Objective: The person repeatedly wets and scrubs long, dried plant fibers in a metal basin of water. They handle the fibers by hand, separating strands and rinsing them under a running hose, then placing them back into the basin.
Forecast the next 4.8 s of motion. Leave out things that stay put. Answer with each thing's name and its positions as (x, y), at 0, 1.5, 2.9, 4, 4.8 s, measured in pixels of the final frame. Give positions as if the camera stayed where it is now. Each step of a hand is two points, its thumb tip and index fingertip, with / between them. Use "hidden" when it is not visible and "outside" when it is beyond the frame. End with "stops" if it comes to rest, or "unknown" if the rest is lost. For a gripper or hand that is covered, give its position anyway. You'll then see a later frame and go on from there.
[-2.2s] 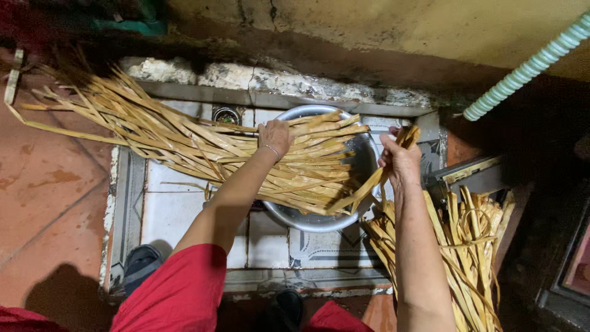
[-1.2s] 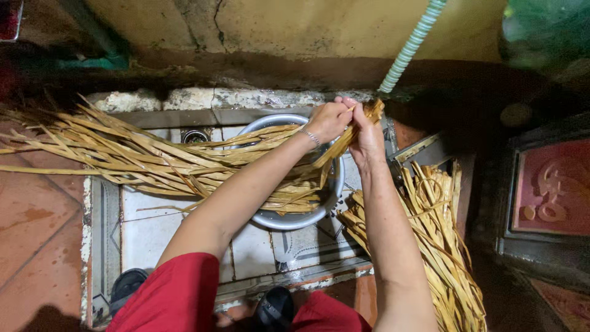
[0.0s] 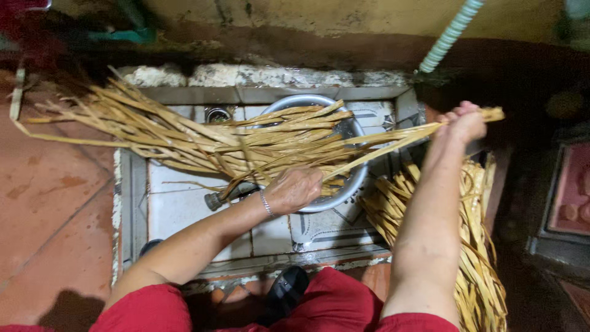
small bunch of dried fiber strips: (383, 146) (365, 167) (357, 146) (387, 157) (388, 177)
left hand: (317, 185)/(311, 185) (278, 131)/(279, 125) (387, 95)/(382, 101) (347, 185)/(341, 184) (255, 201)/(247, 208)
right hand: (468, 104)/(466, 105) (369, 121)/(371, 119) (392, 73)/(392, 74) (473, 125)/(474, 124) (515, 157)/(510, 156)

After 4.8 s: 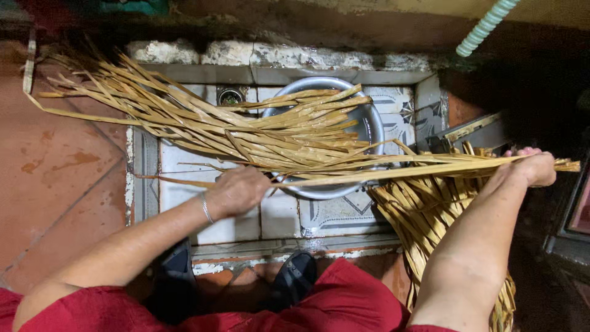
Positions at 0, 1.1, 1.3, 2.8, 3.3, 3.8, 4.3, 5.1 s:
small bunch of dried fiber strips: (406, 168) (367, 149) (359, 147) (402, 108) (399, 151) (407, 157) (444, 153) (453, 161)
left hand: (267, 187)/(258, 193) (290, 106)/(288, 106) (309, 110)/(308, 111) (409, 110)/(402, 125) (357, 175)/(348, 177) (281, 186)/(272, 189) (313, 191)/(323, 126) (311, 175)/(310, 167)
right hand: (543, 152)/(538, 151) (387, 95)/(375, 105) (374, 98)/(361, 105) (452, 57)/(452, 59) (500, 110)/(498, 111) (531, 134)/(529, 136) (589, 112)/(573, 109) outside

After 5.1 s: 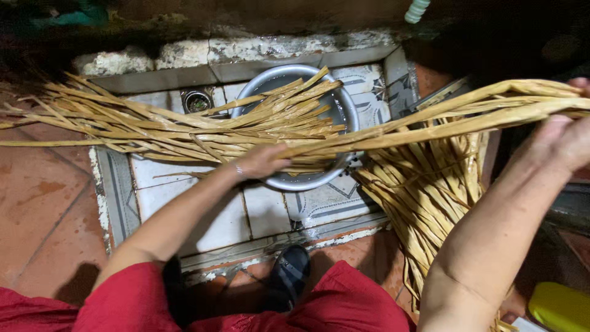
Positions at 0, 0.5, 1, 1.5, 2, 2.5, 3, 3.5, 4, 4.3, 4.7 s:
small bunch of dried fiber strips: (424, 127) (302, 106) (289, 117) (295, 121) (390, 109) (367, 111) (299, 139) (439, 326) (380, 328) (369, 263) (369, 263)
large loose bundle of fiber strips: (180, 134) (180, 134) (180, 143) (181, 127) (203, 137) (203, 137) (203, 137) (203, 137) (203, 137) (209, 143) (207, 140)
left hand: (289, 164)/(287, 157) (272, 114)/(282, 96) (286, 142)/(287, 130) (287, 146)/(284, 131) (367, 145)/(369, 97) (397, 23)/(386, 38) (196, 16)/(224, 26) (335, 174)/(335, 166) (337, 253)/(338, 252) (291, 159)/(292, 157) (287, 165)/(288, 164)
right hand: outside (326, 123)/(327, 110) (317, 148)/(306, 124) (315, 123)/(312, 116) (414, 75)/(405, 74) (323, 156)/(329, 138) (359, 230)/(363, 202) outside outside (395, 276)/(406, 263) (343, 215)/(342, 207)

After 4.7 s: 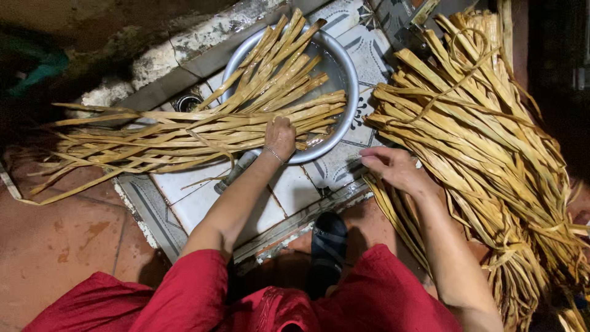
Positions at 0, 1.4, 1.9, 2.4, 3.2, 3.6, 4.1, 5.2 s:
large loose bundle of fiber strips: (207, 134) (193, 129) stops
thin bunch of dried fiber strips: hidden (342, 116) (337, 135) (370, 115) (367, 101) (315, 106) (309, 109) (324, 119)
left hand: (294, 130)/(294, 128) (355, 109)/(355, 119) (366, 108)/(361, 124) (367, 122)/(364, 137) (338, 132)/(333, 131) (289, 121)/(290, 108) (270, 104)/(284, 77) (314, 130)/(311, 126)
right hand: (366, 160)/(363, 153) (371, 85)/(351, 91) (379, 74)/(367, 82) (396, 68)/(392, 64) (448, 37)/(436, 34) (353, 96)/(345, 76) (327, 120)/(318, 108) (336, 114)/(334, 113)

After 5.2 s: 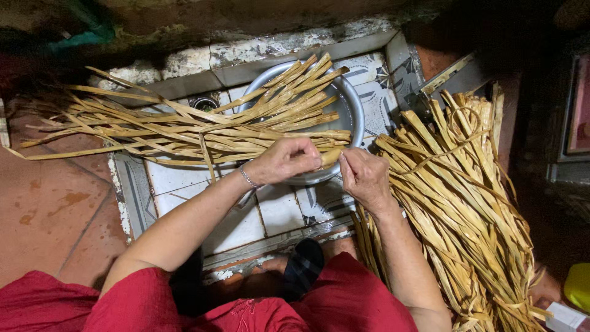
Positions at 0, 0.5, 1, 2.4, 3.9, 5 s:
thin bunch of dried fiber strips: (330, 157) (331, 160) (328, 149) (338, 142) (331, 159) (342, 160)
left hand: (319, 164)/(317, 160) (328, 168)/(333, 149) (324, 146)/(327, 145) (314, 149)/(316, 140) (323, 165)/(327, 151) (317, 173)/(321, 166)
right hand: (342, 155)/(340, 154) (340, 155)/(344, 159) (335, 147)/(339, 154) (376, 137)/(405, 115) (340, 156)/(339, 153) (381, 140)/(370, 142)

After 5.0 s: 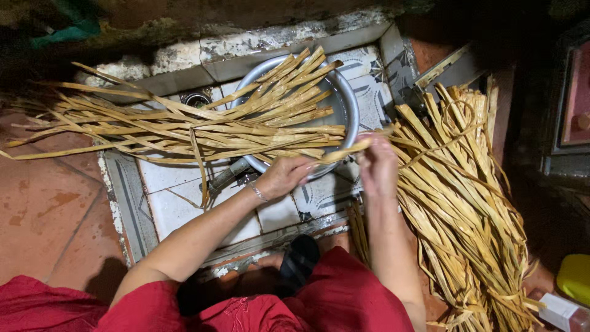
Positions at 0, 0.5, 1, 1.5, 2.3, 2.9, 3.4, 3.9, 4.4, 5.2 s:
thin bunch of dried fiber strips: (336, 155) (317, 191) (320, 182) (357, 136) (377, 164) (399, 156) (386, 154) (364, 159) (329, 181) (326, 171)
left hand: (311, 169)/(315, 161) (289, 156)/(283, 150) (308, 155)/(310, 161) (357, 145)/(351, 152) (356, 183)/(351, 187) (294, 205)/(291, 204) (247, 200)/(241, 205) (255, 159)/(259, 152) (291, 150)/(288, 150) (340, 137)/(339, 148)
right hand: (375, 134)/(364, 136) (371, 145)/(362, 146) (349, 146)/(338, 140) (366, 132)/(351, 131) (445, 129)/(439, 131) (529, 124)/(507, 116) (535, 119)/(517, 115) (450, 130)/(433, 126) (365, 141)/(349, 143) (350, 126)/(337, 126)

